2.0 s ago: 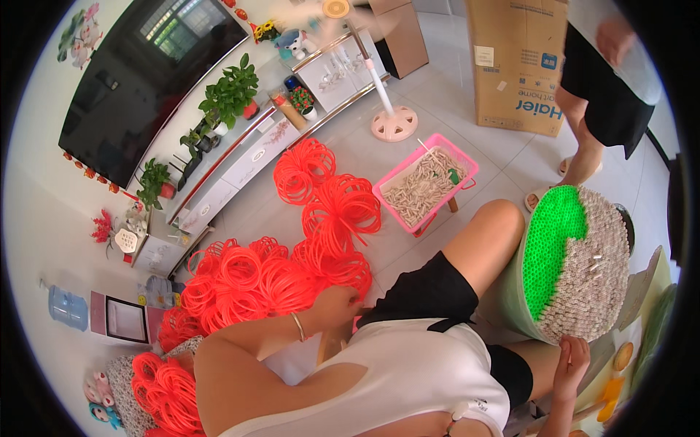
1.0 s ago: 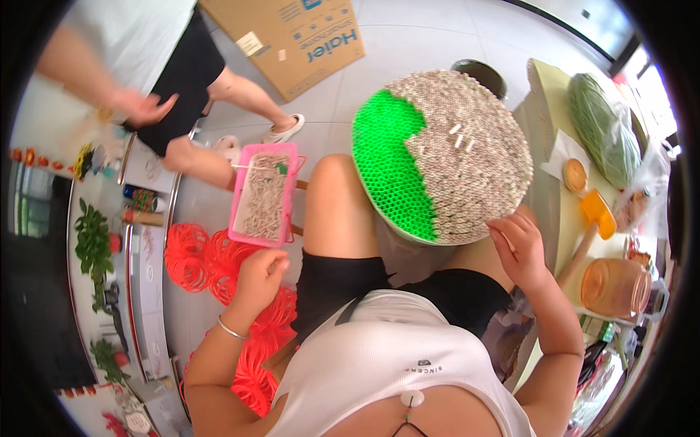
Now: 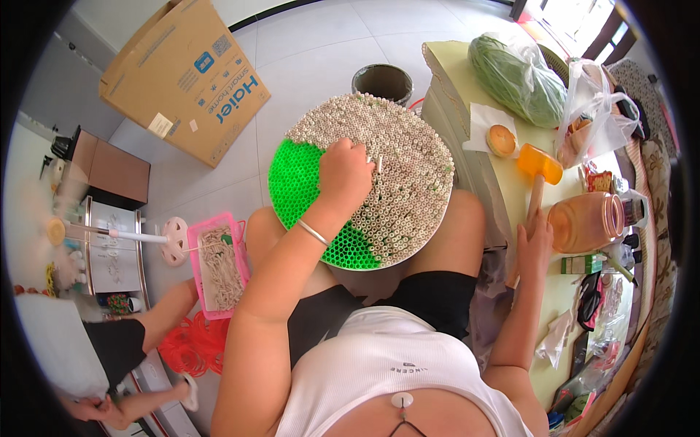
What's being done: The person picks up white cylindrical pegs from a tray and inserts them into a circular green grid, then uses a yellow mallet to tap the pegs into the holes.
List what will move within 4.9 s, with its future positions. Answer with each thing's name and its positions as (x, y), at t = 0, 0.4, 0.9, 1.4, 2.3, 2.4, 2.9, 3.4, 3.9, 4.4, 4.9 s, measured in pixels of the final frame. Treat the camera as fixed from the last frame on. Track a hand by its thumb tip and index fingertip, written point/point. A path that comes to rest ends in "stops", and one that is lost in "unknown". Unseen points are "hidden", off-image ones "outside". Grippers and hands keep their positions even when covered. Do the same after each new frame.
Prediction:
yellow mallet with wooden handle: (537, 188) (539, 191) (535, 192) (538, 194) (536, 189) (538, 189) (542, 188) (507, 205) (450, 250) (435, 266) (430, 271)
white cylindrical peg: (380, 164) (380, 164) (380, 164) (380, 164) (380, 164) (380, 164) (352, 167) (336, 235) hidden hidden hidden
left hand: (369, 165)/(362, 156) (362, 156)/(360, 148) (355, 147)/(354, 140) (340, 138)/(344, 140) (358, 136)/(362, 134) (374, 147)/(364, 148) (346, 163)/(345, 172) (354, 237)/(351, 235) (372, 265)/(371, 258) stops
right hand: (524, 227)/(541, 208) (521, 220)/(527, 212) (534, 208)/(523, 203) (538, 210)/(524, 204) (539, 206)/(524, 200) (540, 206)/(526, 201) (545, 207)/(533, 204) (490, 258)/(488, 240) (442, 305)/(447, 288) (435, 317)/(440, 301) (428, 320)/(435, 304)

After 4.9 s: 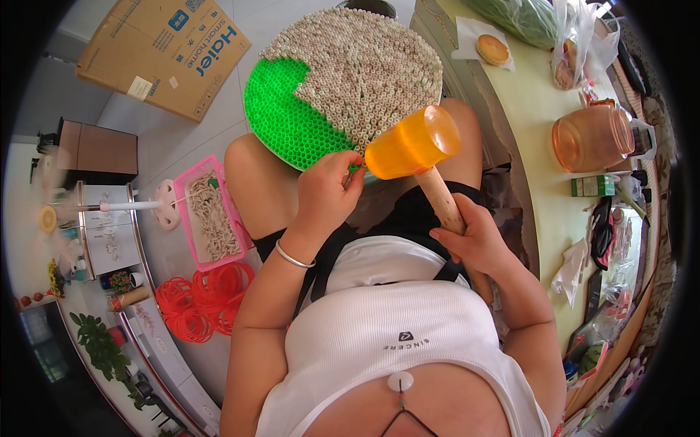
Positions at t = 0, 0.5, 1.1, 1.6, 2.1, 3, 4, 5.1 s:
yellow mallet with wooden handle: (429, 177) (436, 172) (433, 178) (436, 188) (419, 173) (443, 162) (408, 181) (429, 167)
left hand: (362, 170)/(359, 161) (358, 170)/(357, 162) (365, 170)/(362, 162) (361, 174)/(358, 161) (317, 165)/(329, 163) (352, 166)/(356, 160) (306, 161)/(312, 151) (355, 162)/(361, 147)
right hand: (432, 235)/(439, 217) (433, 232)/(444, 219) (432, 235)/(445, 216) (434, 228)/(450, 212) (428, 222)/(443, 206) (440, 216)/(448, 203) (427, 216)/(441, 204) (428, 220)/(440, 201)

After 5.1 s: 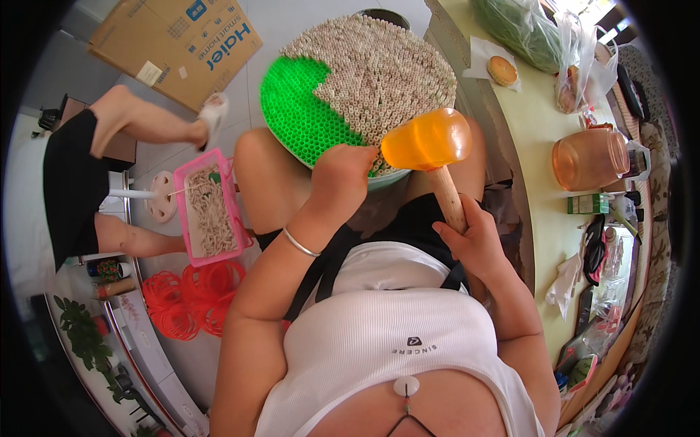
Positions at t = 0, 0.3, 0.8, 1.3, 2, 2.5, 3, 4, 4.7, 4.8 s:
yellow mallet with wooden handle: (439, 175) (420, 176) (462, 156) (462, 158) (441, 163) (430, 162) (442, 166) stops
handful of white pegs: hidden hidden hidden hidden hidden (202, 235) (241, 126) (300, 79) stops
left hand: (367, 165)/(375, 151) (282, 166)/(277, 152) (227, 228)/(222, 225) (237, 226)/(224, 208) (213, 214)/(217, 212) (200, 221)/(202, 221) (243, 102)/(250, 107) (327, 113)/(323, 101) (361, 144)/(361, 139) (361, 145)/(362, 141)
right hand: (435, 226)/(447, 208) (432, 217)/(445, 201) (455, 203)/(462, 191) (454, 201)/(459, 196) (433, 208)/(451, 206) (426, 210)/(443, 204) (434, 210)/(450, 205) stops

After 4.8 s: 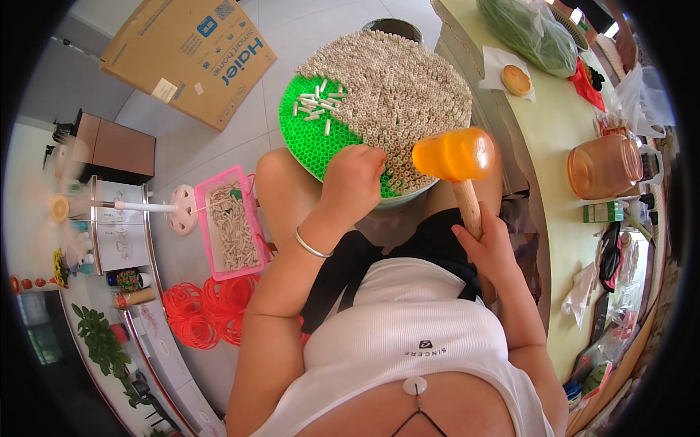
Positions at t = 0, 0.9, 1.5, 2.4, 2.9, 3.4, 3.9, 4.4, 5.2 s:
yellow mallet with wooden handle: (462, 186) (461, 162) (450, 181) (461, 167) (454, 178) (447, 171) (456, 177) stops
white cylindrical peg: (327, 127) (331, 122) (377, 164) (382, 175) hidden hidden hidden hidden hidden
left hand: (380, 166)/(381, 162) (331, 127)/(324, 126) (371, 168)/(373, 157) (379, 175)/(378, 168) (385, 176)/(386, 174) (314, 159)/(311, 154) (313, 116)/(314, 114) (343, 142)/(344, 133) (381, 173)/(381, 168)
right hand: (454, 230)/(468, 219) (454, 215)/(471, 205) (449, 231)/(463, 224) (454, 218)/(470, 214) (452, 231)/(470, 224) (454, 221)/(473, 208) stops

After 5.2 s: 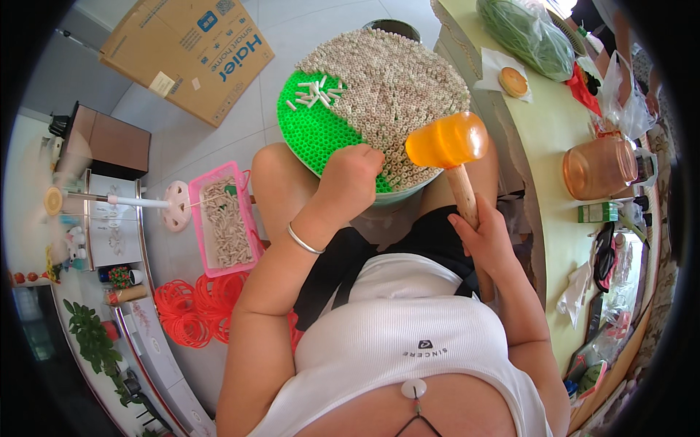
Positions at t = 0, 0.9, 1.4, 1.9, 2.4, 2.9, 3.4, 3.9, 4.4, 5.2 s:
yellow mallet with wooden handle: (455, 172) (424, 180) (453, 173) (449, 173) (442, 163) (450, 161) (451, 164) (452, 164) (450, 163) (445, 165)
white cylindrical peg: hidden hidden hidden (361, 151) (431, 120) hidden hidden hidden hidden hidden
left hand: (378, 168)/(379, 163) (311, 115)/(311, 108) (324, 103)/(328, 98) (355, 143)/(351, 138) (423, 117)/(423, 106) (443, 58)/(448, 44) (323, 103)/(326, 96) (369, 151)/(368, 140) (376, 165)/(378, 156) (310, 115)/(308, 105)
right hand: (450, 218)/(465, 216) (435, 227)/(455, 216) (448, 222)/(459, 216) (445, 221)/(455, 217) (439, 207)/(448, 210) (442, 207)/(451, 209) (446, 209)/(453, 207) (446, 209)/(452, 205) (446, 211)/(454, 207) (444, 217)/(458, 215)

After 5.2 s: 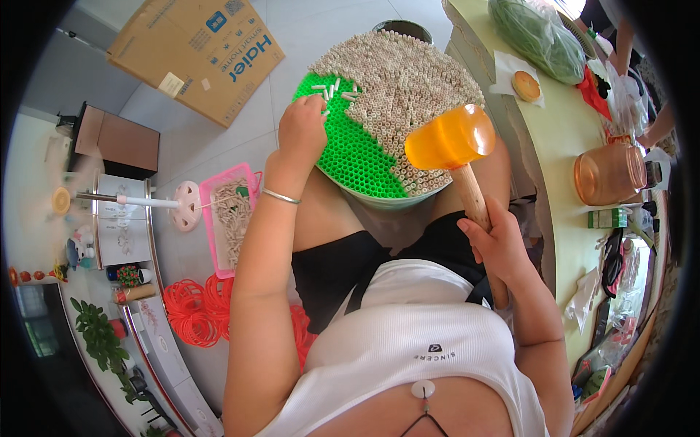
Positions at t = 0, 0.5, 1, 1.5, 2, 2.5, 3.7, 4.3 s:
yellow mallet with wooden handle: (460, 172) (462, 178) (460, 179) (435, 179) (471, 180) (473, 182) (472, 161) (480, 165)
white cylindrical peg: (306, 108) (306, 108) (306, 108) (306, 108) (310, 106) (381, 147) hidden hidden
left hand: (325, 118)/(323, 108) (386, 159)/(388, 152) (391, 163)/(396, 159) (310, 121)/(312, 113) (307, 115)/(306, 108) (377, 152)/(381, 140) (318, 125)/(317, 119) (314, 121)/(315, 114)
right hand: (458, 223)/(472, 221) (458, 228)/(468, 222) (456, 227)/(469, 225) (445, 220)/(466, 212) (464, 225)/(474, 223) (463, 225)/(472, 225) (462, 213)/(482, 211) (467, 213)/(483, 209)

